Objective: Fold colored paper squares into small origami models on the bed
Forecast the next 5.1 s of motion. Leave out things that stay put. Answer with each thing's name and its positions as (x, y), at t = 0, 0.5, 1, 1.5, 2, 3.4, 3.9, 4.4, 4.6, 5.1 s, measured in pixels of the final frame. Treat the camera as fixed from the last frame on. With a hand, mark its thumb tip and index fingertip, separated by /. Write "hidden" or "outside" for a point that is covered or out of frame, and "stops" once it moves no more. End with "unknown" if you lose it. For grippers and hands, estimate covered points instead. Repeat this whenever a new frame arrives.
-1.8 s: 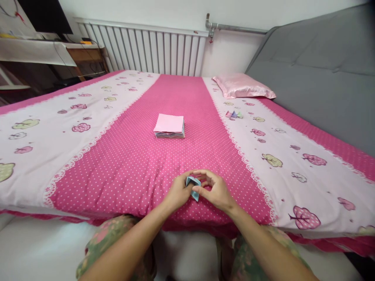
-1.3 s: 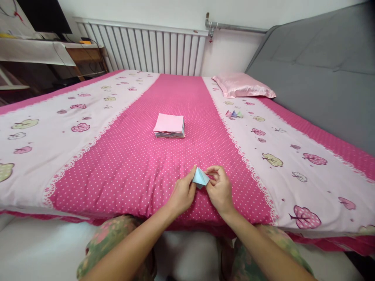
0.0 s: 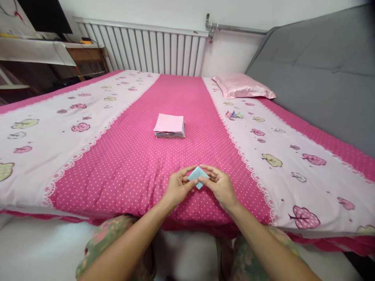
light blue origami paper: (198, 176) (200, 185) (201, 183) (202, 185) (198, 186) stops
left hand: (202, 181)/(198, 167) (207, 189)/(201, 174) (211, 188)/(207, 194) (209, 192)/(209, 194) (195, 183)/(195, 179) (193, 182)/(193, 186) (188, 181)/(189, 184) (186, 184)/(189, 183) (189, 186)/(191, 186) (190, 187)/(194, 188)
right hand: (200, 178)/(200, 166) (200, 176)/(199, 180) (202, 174)/(202, 181) (202, 174)/(200, 178) (200, 179)/(200, 175) (204, 187)/(204, 191) (202, 183)/(205, 190) (202, 184)/(203, 187) (202, 187)/(202, 188) (202, 191)/(200, 189)

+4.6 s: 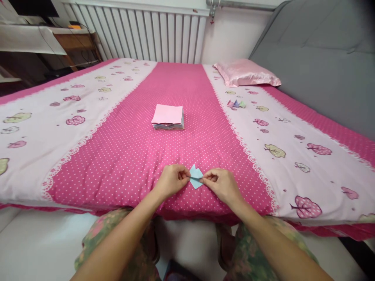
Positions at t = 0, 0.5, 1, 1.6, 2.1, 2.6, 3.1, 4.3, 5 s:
left hand: (188, 178)/(190, 178) (189, 180)/(193, 180) (190, 173)/(190, 179) (188, 173)/(187, 181) (188, 172)/(187, 179) (188, 173)/(187, 177) (188, 176)/(191, 177) (196, 170)/(198, 178) (198, 173)/(199, 180)
right hand: (201, 179)/(202, 180) (202, 183)/(199, 181) (200, 175)/(198, 172) (198, 175)/(193, 171) (199, 174)/(196, 174) (200, 175)/(201, 171) (198, 174)/(198, 176) (203, 172)/(203, 171) (204, 173)/(201, 169)

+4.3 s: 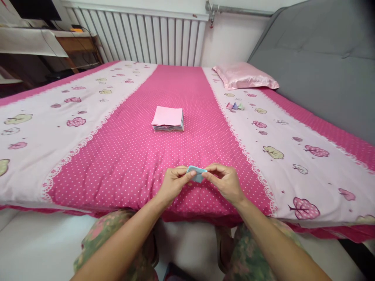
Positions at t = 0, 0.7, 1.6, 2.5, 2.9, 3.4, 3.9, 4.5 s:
light blue origami paper: (197, 173) (198, 174) (198, 181) (197, 170) stops
left hand: (195, 172)/(197, 179) (197, 174)/(199, 182) (196, 173)/(195, 182) (193, 176)/(195, 174) (195, 177)/(196, 173) (194, 171)/(196, 171) (195, 170)/(196, 165) (197, 172)/(196, 166)

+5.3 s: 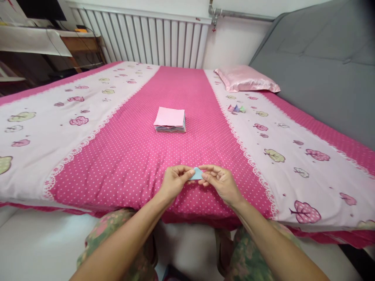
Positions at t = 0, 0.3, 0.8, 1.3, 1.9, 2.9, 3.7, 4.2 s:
left hand: (197, 170)/(197, 174) (194, 169)/(195, 170) (192, 167)/(193, 166) (193, 168)/(194, 168) (197, 173)/(200, 173) (197, 175)/(197, 179) (204, 178)/(202, 170) (204, 180)/(204, 170)
right hand: (201, 174)/(199, 168) (203, 173)/(199, 166) (205, 173)/(204, 173) (209, 174)/(206, 175) (203, 175)/(200, 173) (205, 171)/(204, 170) (202, 172)/(203, 170) (201, 177)/(201, 174)

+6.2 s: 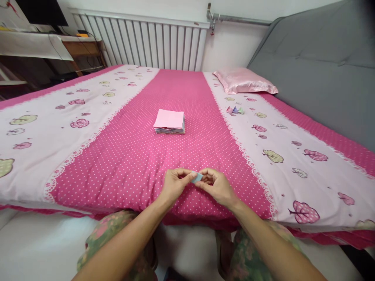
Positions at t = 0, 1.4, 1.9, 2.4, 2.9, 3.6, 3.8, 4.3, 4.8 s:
left hand: (197, 174)/(197, 177) (199, 175)/(197, 180) (198, 178)/(196, 183) (196, 177)/(196, 177) (194, 176)/(197, 175) (196, 179)/(199, 179) (195, 180)/(198, 180) (193, 180)/(196, 181) (190, 176)/(193, 176)
right hand: (195, 183)/(197, 179) (198, 177)/(200, 184) (199, 178)/(198, 177) (202, 174)/(200, 175) (199, 177)/(197, 174) stops

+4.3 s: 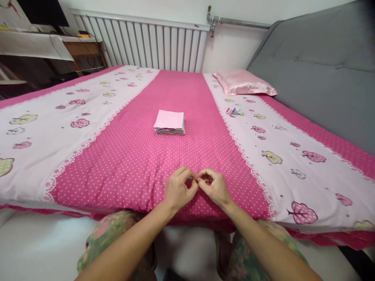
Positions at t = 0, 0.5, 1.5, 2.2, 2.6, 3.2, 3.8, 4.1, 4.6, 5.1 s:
left hand: (192, 180)/(196, 181) (190, 176)/(193, 176) (184, 174)/(186, 175) (185, 175)/(190, 175) (188, 178)/(193, 176) (192, 180)/(193, 178) (192, 180)/(193, 178) (192, 180)/(192, 178) (190, 177)/(192, 177) (191, 174)/(192, 175)
right hand: (199, 180)/(197, 179) (200, 177)/(199, 177) (207, 178)/(200, 179) (202, 179)/(201, 182) (203, 181)/(198, 182) (199, 182)/(193, 183) (199, 180)/(195, 176) stops

